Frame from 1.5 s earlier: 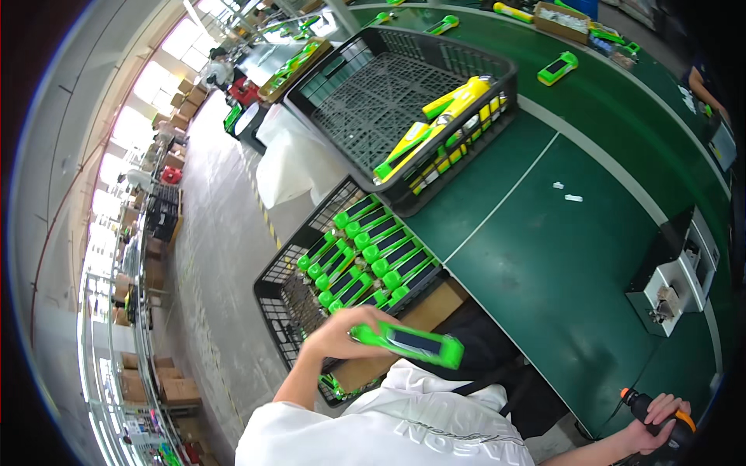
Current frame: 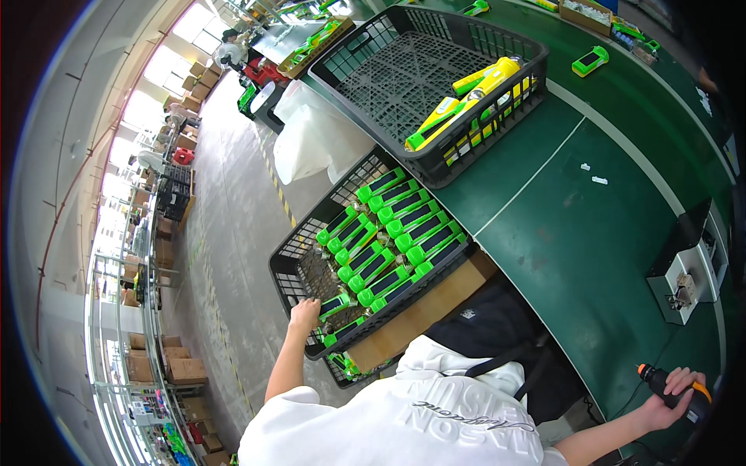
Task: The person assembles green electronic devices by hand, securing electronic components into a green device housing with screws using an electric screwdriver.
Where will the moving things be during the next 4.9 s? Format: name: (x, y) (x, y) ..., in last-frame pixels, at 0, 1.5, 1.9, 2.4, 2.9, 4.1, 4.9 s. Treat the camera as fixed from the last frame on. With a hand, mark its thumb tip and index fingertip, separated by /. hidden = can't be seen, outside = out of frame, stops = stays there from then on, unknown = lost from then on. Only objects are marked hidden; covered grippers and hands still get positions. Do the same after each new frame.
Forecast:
green solar flashlight: (331, 308) (341, 321) (337, 326) hidden hidden hidden hidden
green and yellow flashlight with loose reflector: (590, 61) (590, 61) (590, 61) (590, 61) (609, 71) (619, 285) (620, 284)
black and orange electric screwdriver: (676, 393) (671, 387) (677, 395) (676, 420) hidden hidden (712, 337)
left hand: (316, 321)/(316, 309) (342, 335)/(336, 310) (336, 312)/(331, 299) (603, 108)/(597, 84) (612, 51)/(600, 42) (621, 326)/(642, 312) (622, 326)/(642, 308)
right hand: (688, 388)/(693, 373) (686, 397)/(693, 384) (683, 394)/(691, 375) (678, 415)/(687, 400) unknown

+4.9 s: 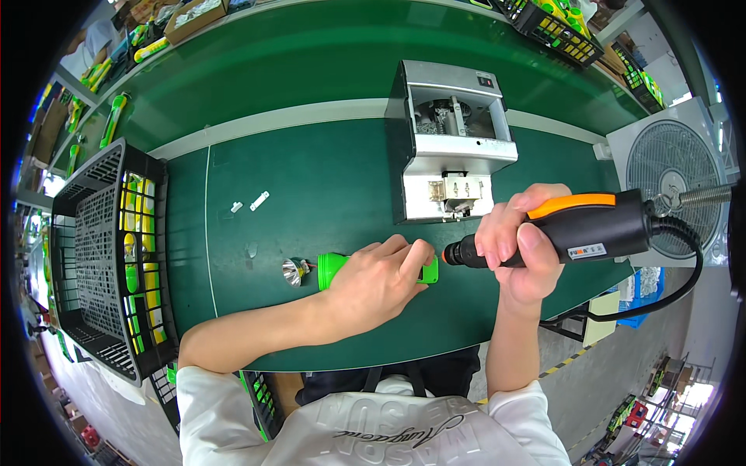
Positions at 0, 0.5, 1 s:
black and orange electric screwdriver: (557, 232) (551, 236) (528, 256)
right hand: (525, 231)/(526, 199) (518, 236)/(515, 205) (471, 259)/(485, 239)

